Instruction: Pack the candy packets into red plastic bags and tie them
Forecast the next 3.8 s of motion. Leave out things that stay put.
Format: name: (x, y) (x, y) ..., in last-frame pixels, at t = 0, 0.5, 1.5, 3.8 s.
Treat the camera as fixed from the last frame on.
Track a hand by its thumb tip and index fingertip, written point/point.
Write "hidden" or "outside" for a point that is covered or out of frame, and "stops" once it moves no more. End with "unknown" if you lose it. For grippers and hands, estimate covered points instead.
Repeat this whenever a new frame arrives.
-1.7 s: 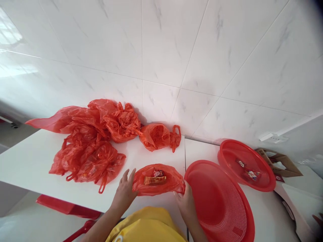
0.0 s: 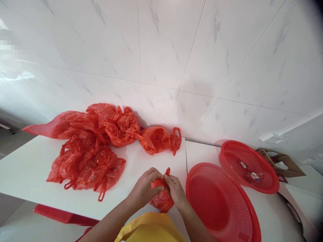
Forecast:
red plastic bag: (162, 195) (161, 196) (161, 195) (90, 165)
left hand: (160, 187)/(165, 181) (157, 183)/(160, 185) (146, 202)/(147, 205) (97, 178)/(92, 169)
right hand: (164, 174)/(164, 186) (169, 181)/(159, 185) (176, 178)/(171, 176) (168, 199)/(169, 197)

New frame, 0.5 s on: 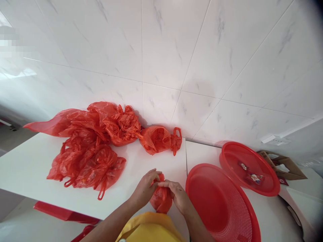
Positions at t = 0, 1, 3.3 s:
red plastic bag: (161, 196) (161, 195) (90, 164)
left hand: (157, 183)/(160, 185) (146, 202)/(146, 204) (97, 176)/(92, 167)
right hand: (169, 182)/(160, 185) (176, 178)/(171, 176) (168, 199)/(168, 197)

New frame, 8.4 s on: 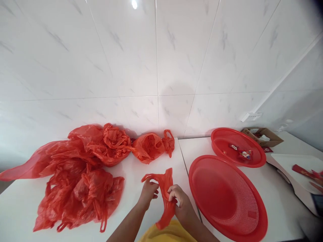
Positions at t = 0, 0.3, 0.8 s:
left hand: (161, 182)/(156, 177) (153, 178)/(152, 178) (151, 174)/(152, 178)
right hand: (173, 204)/(172, 202) (180, 205)/(178, 205) (190, 200)/(184, 197)

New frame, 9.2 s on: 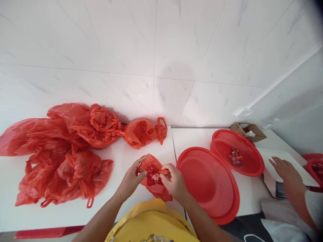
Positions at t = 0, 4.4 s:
left hand: (148, 170)/(146, 157) (151, 157)/(150, 144)
right hand: (164, 174)/(162, 169) (185, 198)/(183, 192)

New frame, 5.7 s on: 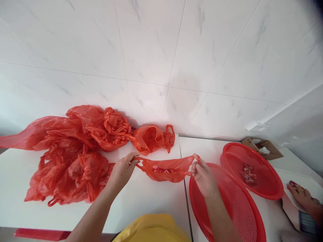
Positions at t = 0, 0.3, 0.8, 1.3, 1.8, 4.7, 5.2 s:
red plastic bag: (166, 170) (164, 171) (164, 184) (161, 199) (162, 198) hidden hidden
left hand: (136, 160)/(140, 157) (144, 162)/(142, 165) (164, 173)/(163, 170) (162, 180)/(166, 182) (162, 184)/(162, 183) (133, 177)/(133, 168) unknown
right hand: (195, 164)/(193, 156) (192, 162)/(191, 165) (163, 173)/(161, 173) (166, 171)/(164, 180) (165, 183)/(164, 178) (150, 151)/(151, 145) unknown

